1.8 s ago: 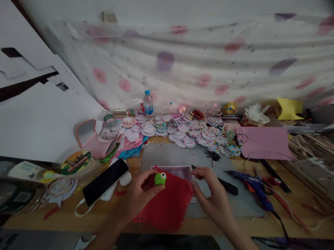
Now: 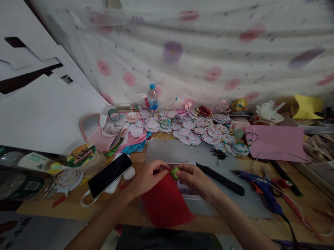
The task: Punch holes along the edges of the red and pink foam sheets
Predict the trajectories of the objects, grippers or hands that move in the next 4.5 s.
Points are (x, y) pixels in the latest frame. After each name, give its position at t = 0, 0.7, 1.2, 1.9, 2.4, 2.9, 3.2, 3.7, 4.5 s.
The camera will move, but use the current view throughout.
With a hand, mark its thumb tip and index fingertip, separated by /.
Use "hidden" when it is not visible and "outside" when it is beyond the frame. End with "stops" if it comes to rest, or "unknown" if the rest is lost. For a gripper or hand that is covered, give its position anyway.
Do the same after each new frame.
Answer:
left hand: (166, 171)/(171, 170) (168, 172)/(172, 171) (170, 172)/(174, 170) (169, 169)/(172, 166) (168, 169)/(167, 169) (167, 175)/(167, 184) stops
right hand: (176, 173)/(173, 172) (176, 171)/(175, 173) (177, 171)/(175, 172) (175, 174)/(171, 169) (176, 176)/(172, 173) (176, 177)/(173, 172) (176, 182)/(175, 175) (176, 181)/(173, 178) (173, 183)/(172, 175)

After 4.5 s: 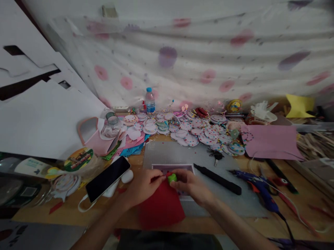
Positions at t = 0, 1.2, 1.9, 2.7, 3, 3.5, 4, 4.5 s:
red foam sheet: (162, 204) (153, 202) (155, 196) (155, 204) (162, 205) (162, 207) stops
small green hole punch: (172, 179) (172, 172) (173, 178) (173, 178) (175, 178) (173, 179) stops
left hand: (164, 177)/(165, 185) (154, 177)/(151, 183) (156, 178)/(158, 181) (159, 179)/(161, 182) (162, 177)/(163, 181) (163, 177)/(162, 182) (161, 178)/(161, 183) (160, 180)/(160, 185)

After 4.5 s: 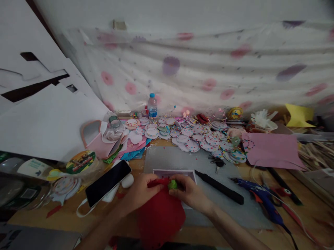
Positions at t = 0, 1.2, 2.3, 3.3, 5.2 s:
red foam sheet: (161, 213) (152, 205) (158, 225) hidden (164, 217)
small green hole punch: (173, 185) (178, 185) (179, 191) (179, 195) (175, 194)
shallow white box tray: (174, 176) (173, 182) (197, 203) stops
left hand: (161, 185)/(162, 190) (155, 183)/(157, 182) (163, 196)/(165, 197) unknown
right hand: (167, 191)/(168, 185) (175, 193)/(177, 188) (176, 201)/(175, 194) (181, 206)/(176, 199) (173, 204)/(173, 197)

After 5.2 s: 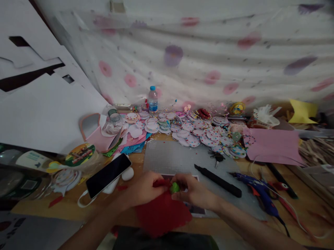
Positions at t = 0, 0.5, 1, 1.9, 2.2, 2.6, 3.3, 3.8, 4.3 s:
red foam sheet: (163, 210) (166, 217) (162, 197) (162, 196) (160, 200) (153, 202) (159, 203) (164, 200) (166, 205)
small green hole punch: (175, 187) (178, 187) (178, 171) (190, 172) (188, 182) (182, 182) (181, 177) (182, 181) (182, 185)
left hand: (169, 189)/(169, 191) (185, 203)/(177, 186) (160, 181)/(159, 178) (164, 172)/(163, 173) (162, 178)/(162, 179) (159, 176)/(158, 181) (160, 178)/(162, 183) (165, 182)/(168, 189) (168, 180)/(166, 188)
right hand: (172, 198)/(172, 191) (176, 195)/(174, 191) (175, 177)/(175, 174) (186, 180)/(186, 176) (184, 191)/(183, 184) (180, 194)/(180, 185) (178, 187)/(178, 179) (182, 194)/(180, 185) (179, 195)/(178, 186)

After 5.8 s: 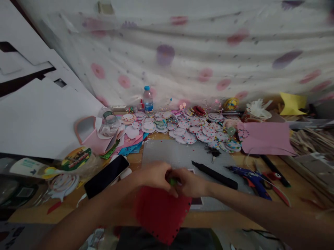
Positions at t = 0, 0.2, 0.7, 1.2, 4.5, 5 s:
red foam sheet: (163, 211) (165, 223) (159, 207) (150, 203) (162, 176) (163, 175)
small green hole punch: (173, 182) (173, 186) (173, 177) (178, 176) (184, 181) (185, 181)
left hand: (178, 197)/(174, 184) (177, 199)/(176, 186) (160, 187)/(159, 179) (151, 182)/(152, 175) unknown
right hand: (174, 190)/(169, 190) (174, 193)/(168, 193) (172, 183)/(171, 180) (175, 187)/(175, 181) (182, 191)/(178, 182) (181, 191)/(179, 183)

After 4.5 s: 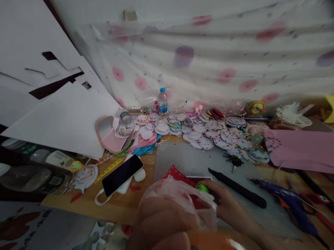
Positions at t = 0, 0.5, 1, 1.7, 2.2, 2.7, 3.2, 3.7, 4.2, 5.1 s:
red foam sheet: (177, 181) (178, 180) (179, 203) (179, 201) (178, 197) (181, 197) (181, 201) (178, 205) (180, 204) (179, 207)
small green hole punch: (202, 189) (203, 189) (202, 191) (202, 191) (205, 186) (211, 180) (201, 181) (196, 186) (194, 186) (193, 190)
plastic-wrapped cup with green and yellow lid: hidden hidden (99, 171) (98, 156) stops
right hand: (199, 200)/(195, 190) (198, 199)/(195, 190) (200, 198)/(196, 189) (200, 198)/(197, 191) (202, 194)/(198, 184) (207, 189)/(205, 181) (203, 193)/(198, 182) (199, 197)/(194, 189) (193, 198)/(191, 191) (189, 204)/(190, 195)

